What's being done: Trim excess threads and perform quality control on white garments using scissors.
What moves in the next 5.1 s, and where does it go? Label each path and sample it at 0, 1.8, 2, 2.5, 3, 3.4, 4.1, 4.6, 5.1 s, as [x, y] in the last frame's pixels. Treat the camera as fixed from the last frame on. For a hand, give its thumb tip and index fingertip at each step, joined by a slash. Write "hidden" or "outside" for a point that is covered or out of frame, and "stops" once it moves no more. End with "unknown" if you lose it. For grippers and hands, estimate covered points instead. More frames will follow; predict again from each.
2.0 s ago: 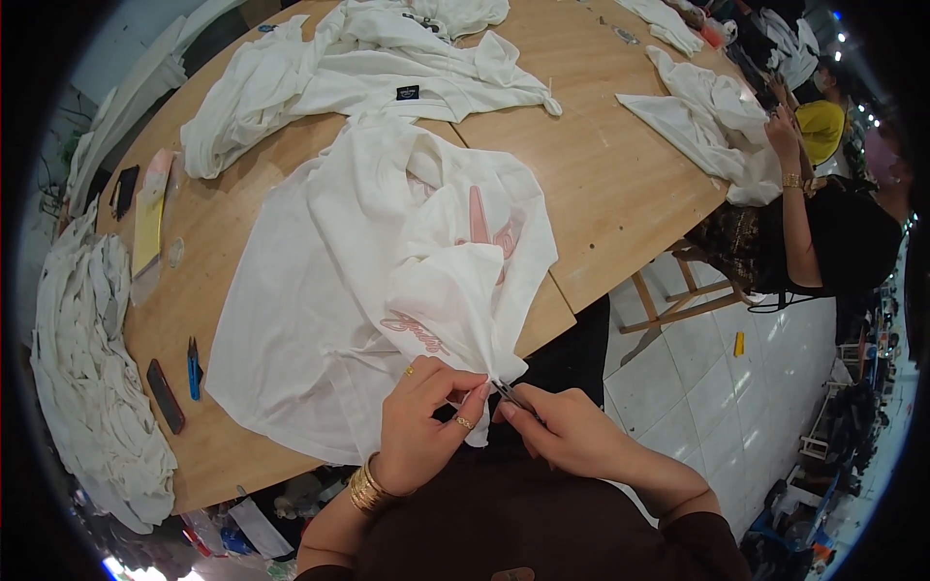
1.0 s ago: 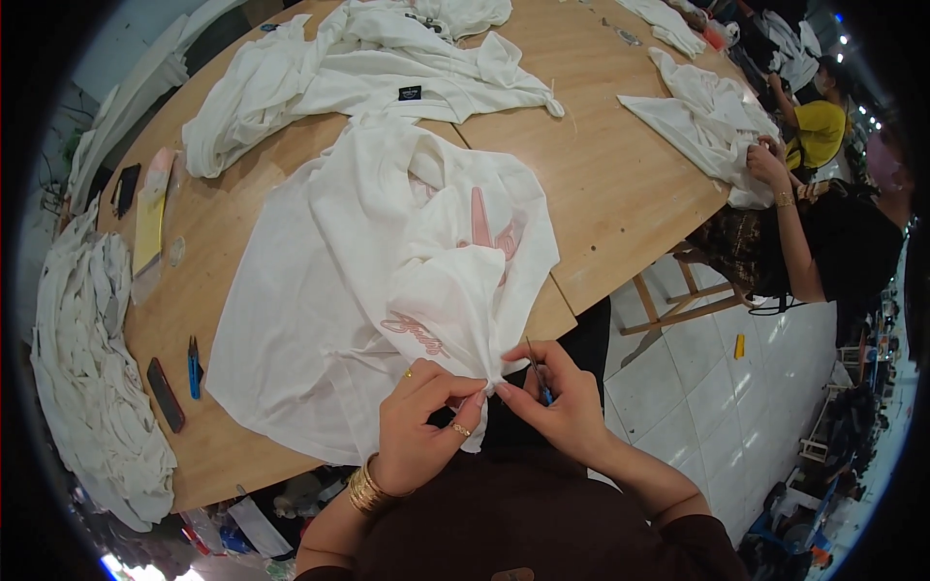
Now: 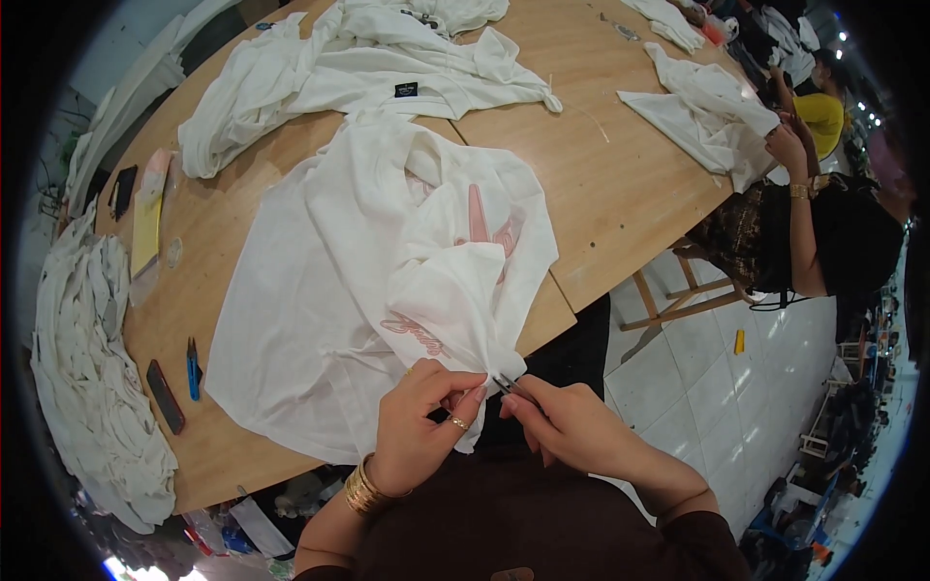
blue-handled thread snips: [519, 394] [517, 388] [519, 391] [519, 389] [520, 388] [522, 377] [539, 375] [540, 359] [521, 392]
right hand: [510, 404]/[518, 411] [511, 384]/[512, 408] [516, 381]/[515, 413] [519, 380]/[516, 413] [517, 380]/[515, 411] [516, 370]/[516, 399] [519, 374]/[525, 351] [513, 376]/[527, 350] [515, 395]/[528, 415]

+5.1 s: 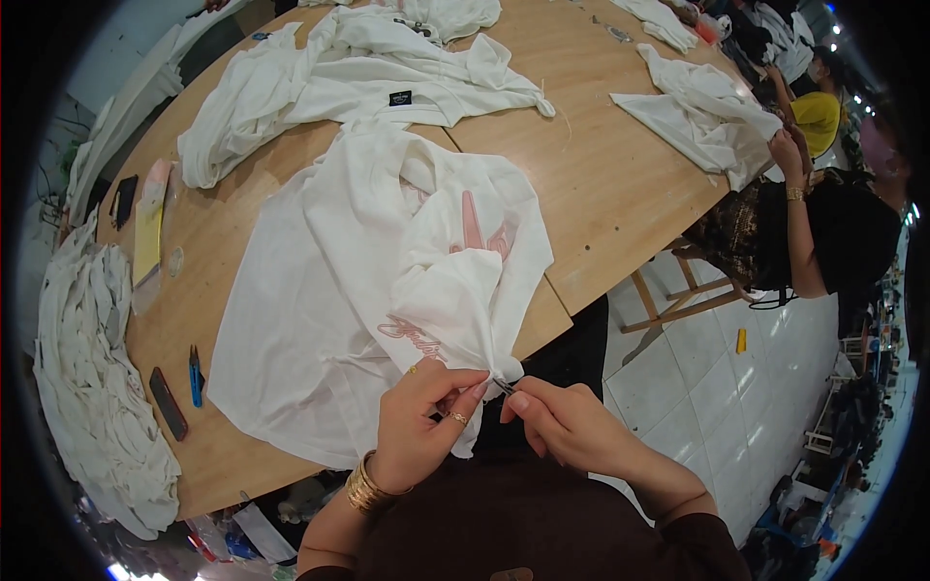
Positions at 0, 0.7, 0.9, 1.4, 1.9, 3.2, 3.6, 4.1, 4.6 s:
blue-handled thread snips: [516, 395] [514, 392] [516, 394] [532, 398] [534, 382] [519, 394] [521, 398] [521, 396] [520, 389]
right hand: [510, 398]/[523, 418] [505, 395]/[514, 403] [509, 389]/[518, 397] [520, 388]/[524, 410] [510, 381]/[516, 359] [516, 388]/[510, 419] [521, 381]/[509, 419] [520, 378]/[508, 417] [511, 376]/[514, 407]

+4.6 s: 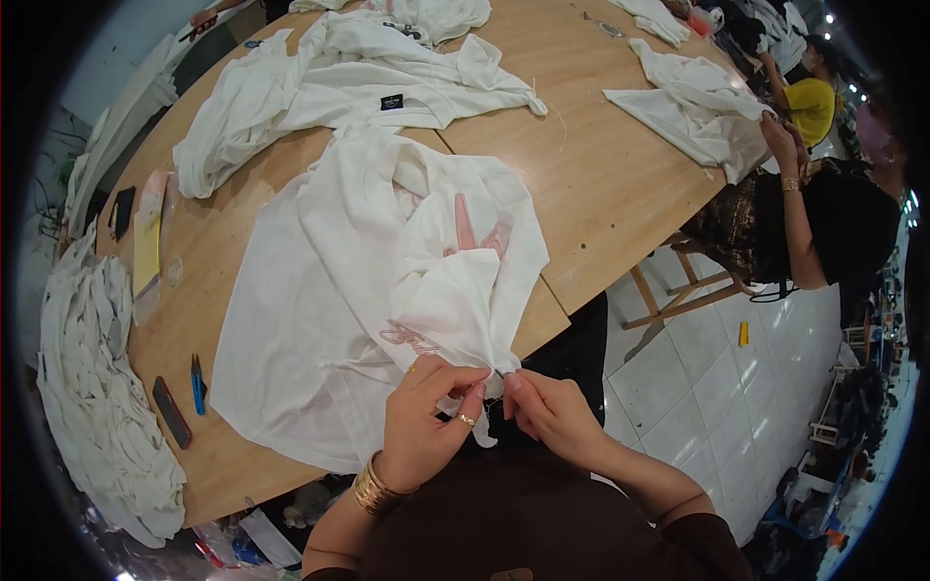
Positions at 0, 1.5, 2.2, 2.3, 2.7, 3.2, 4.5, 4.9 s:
blue-handled thread snips: [517, 391] [534, 401] [526, 378] [527, 377] [521, 373] [509, 380] stops
left hand: [476, 391]/[481, 374] [470, 388]/[474, 373] [468, 377]/[461, 362] [469, 376]/[463, 363] [472, 380]/[466, 365] [472, 377]/[468, 367] [474, 378]/[476, 360] [475, 380]/[478, 362]
right hand: [507, 378]/[512, 409] [505, 406]/[518, 393] [508, 373]/[501, 348] [511, 373]/[503, 349] [524, 382]/[524, 358] [515, 401]/[509, 382] [509, 386]/[503, 395] [511, 380]/[505, 390]

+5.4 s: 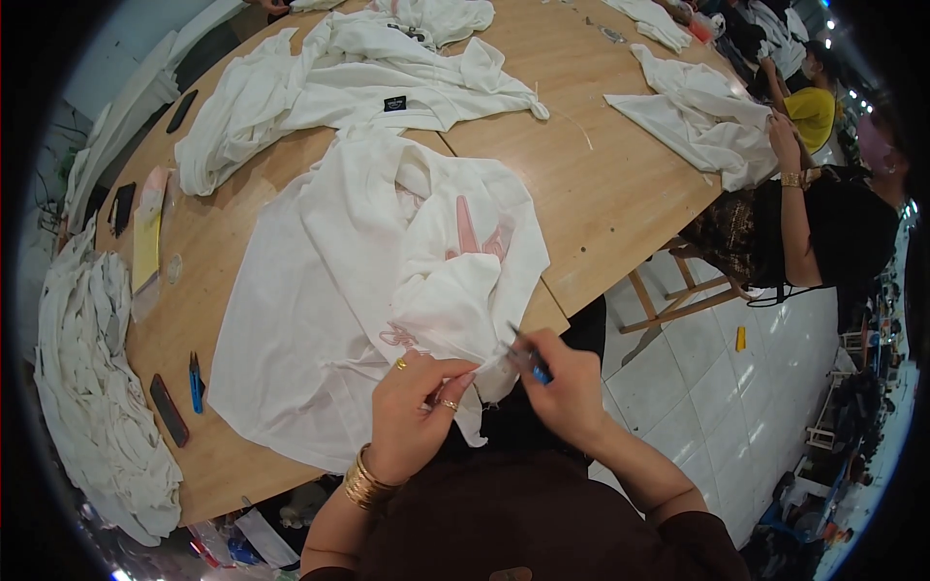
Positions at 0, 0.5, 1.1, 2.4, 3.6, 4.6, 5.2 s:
blue-handled thread snips: [530, 357] [516, 376] [512, 379] [511, 379] [510, 382] [518, 367] [512, 377]
right hand: [510, 367]/[516, 350] [511, 387]/[516, 377] [509, 395]/[510, 388] [510, 378]/[512, 406] [510, 383]/[513, 404] [490, 369]/[498, 359] [508, 391]/[517, 390]

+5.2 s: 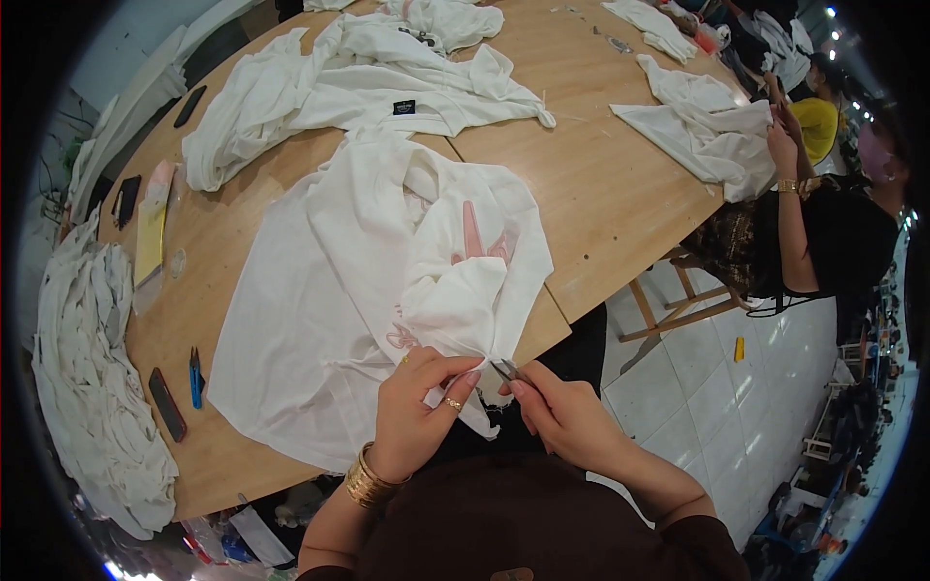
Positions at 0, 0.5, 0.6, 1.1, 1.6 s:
blue-handled thread snips: [516, 379] [513, 380] [514, 381] [513, 390] [528, 365]
right hand: [512, 393]/[520, 393] [509, 381]/[510, 395] [508, 375]/[509, 402] [512, 384]/[515, 413] [497, 374]/[506, 358]

